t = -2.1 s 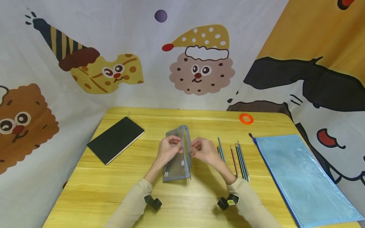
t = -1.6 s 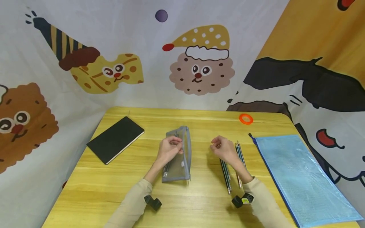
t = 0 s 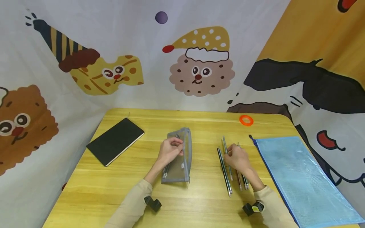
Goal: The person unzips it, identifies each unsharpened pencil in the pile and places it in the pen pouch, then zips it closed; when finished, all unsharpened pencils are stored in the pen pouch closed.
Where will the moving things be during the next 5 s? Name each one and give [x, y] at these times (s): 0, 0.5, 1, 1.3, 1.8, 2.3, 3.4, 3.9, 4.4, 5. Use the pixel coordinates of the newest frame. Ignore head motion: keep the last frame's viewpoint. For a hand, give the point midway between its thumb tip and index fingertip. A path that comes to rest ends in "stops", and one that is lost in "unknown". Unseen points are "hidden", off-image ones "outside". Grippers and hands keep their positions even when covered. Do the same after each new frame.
light teal pencil: [228, 158] [221, 153] [205, 156] [198, 156] [192, 156] hidden hidden hidden hidden hidden
right hand: [228, 155] [222, 149] [206, 152] [198, 152] [193, 150] [191, 150] [199, 148] [214, 150] [222, 158] [223, 166]

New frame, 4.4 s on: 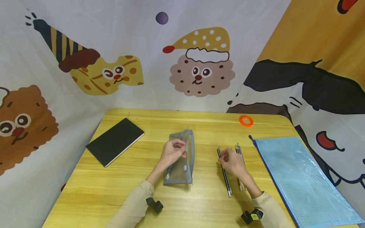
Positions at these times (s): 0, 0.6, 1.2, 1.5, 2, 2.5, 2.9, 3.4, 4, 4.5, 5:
black striped pencil: [224, 173] [224, 174] [223, 171] [217, 166] [203, 162] [195, 160] [192, 161] hidden hidden hidden hidden
right hand: [222, 159] [223, 167] [222, 164] [215, 158] [201, 153] [194, 151] [194, 149] [193, 150] [197, 157] [198, 154] [197, 163]

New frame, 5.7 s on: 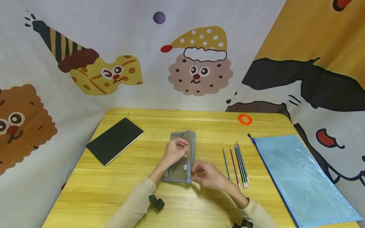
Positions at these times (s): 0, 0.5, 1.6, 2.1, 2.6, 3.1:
gray mesh pen pouch: [180, 158] [178, 157] [178, 156] [177, 153] [177, 152] [182, 150]
left hand: [189, 147] [188, 148] [189, 154] [187, 172] [183, 174] [183, 173]
right hand: [193, 178] [192, 181] [191, 180] [189, 175] [189, 172] [189, 171]

